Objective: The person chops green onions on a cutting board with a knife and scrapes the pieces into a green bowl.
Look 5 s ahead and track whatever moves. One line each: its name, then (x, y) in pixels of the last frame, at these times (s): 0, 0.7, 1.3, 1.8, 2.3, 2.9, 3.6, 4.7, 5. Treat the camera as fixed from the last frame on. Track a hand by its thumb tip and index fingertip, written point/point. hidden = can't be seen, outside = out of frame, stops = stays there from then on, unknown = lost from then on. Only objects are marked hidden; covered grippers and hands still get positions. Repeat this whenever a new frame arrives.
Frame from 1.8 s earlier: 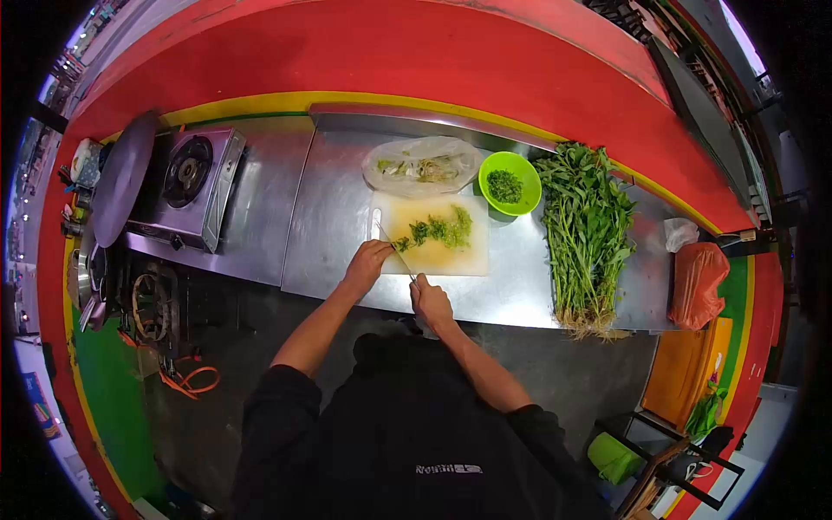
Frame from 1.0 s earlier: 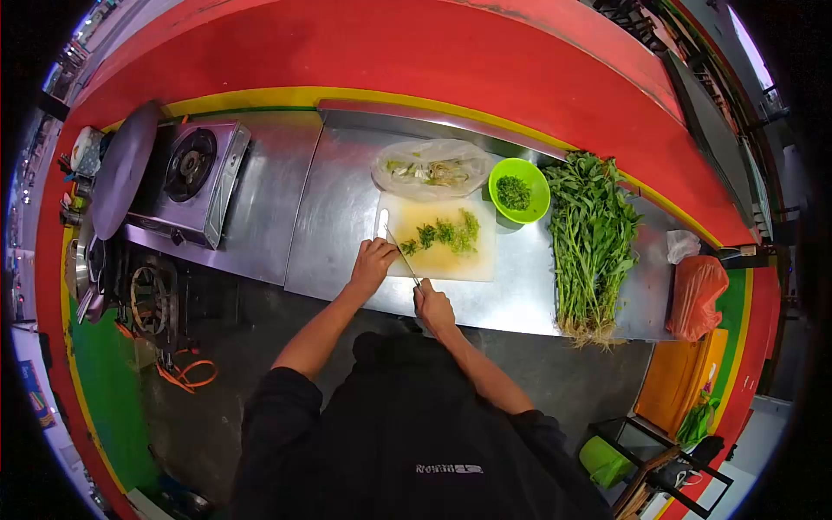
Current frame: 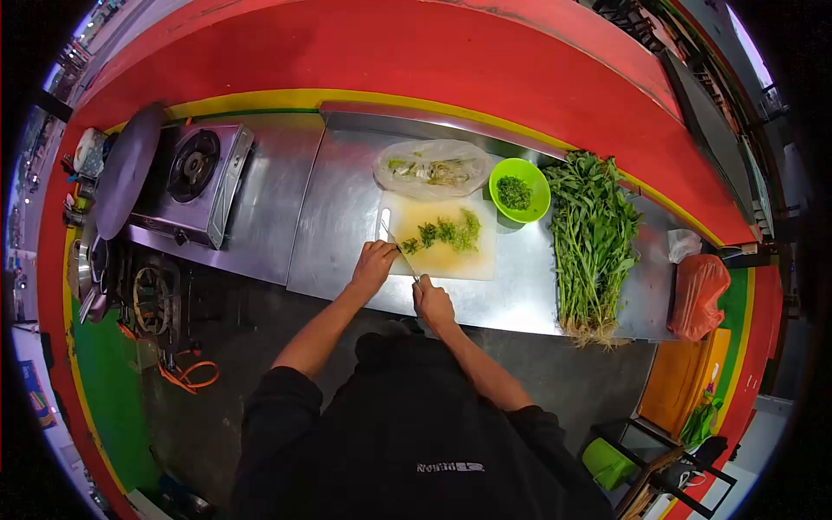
kitchen knife: (403, 257) (404, 262) (407, 264) (403, 258) (421, 254) (413, 264) stops
right hand: (414, 282)/(423, 282) (415, 287)/(423, 286) (416, 291)/(425, 292) (414, 282)/(422, 282) (431, 286)/(439, 287) (424, 294)/(432, 295) (420, 290)/(429, 290) stops

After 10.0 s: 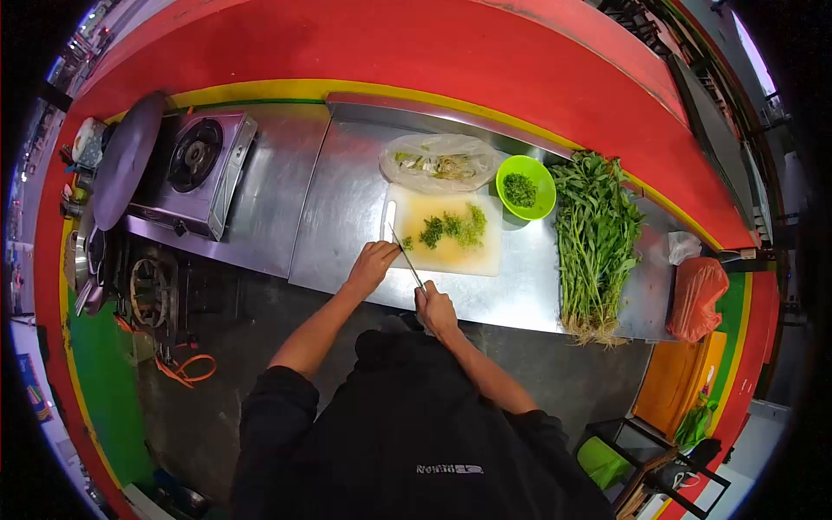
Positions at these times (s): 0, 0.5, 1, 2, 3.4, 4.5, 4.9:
kitchen knife: (407, 259) (410, 254) (420, 254) (416, 256) (411, 260) (407, 258) (425, 254)

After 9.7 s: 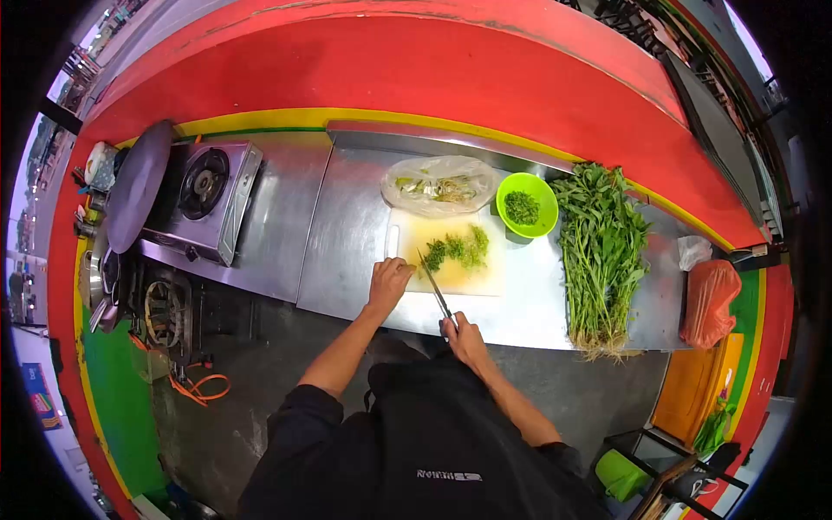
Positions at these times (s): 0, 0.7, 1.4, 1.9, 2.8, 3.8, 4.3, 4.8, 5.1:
kitchen knife: (434, 285) (427, 290) (427, 280) (425, 286) (417, 274) (424, 278) (424, 287) (422, 269) (420, 282)
right hand: (446, 317)/(454, 322) (441, 321)/(449, 325) (438, 313)/(447, 315) (435, 311)/(444, 312) (427, 301)/(436, 302) (434, 306)/(444, 308) (435, 315)/(444, 316) (434, 302)/(444, 305) (432, 311)/(442, 314)

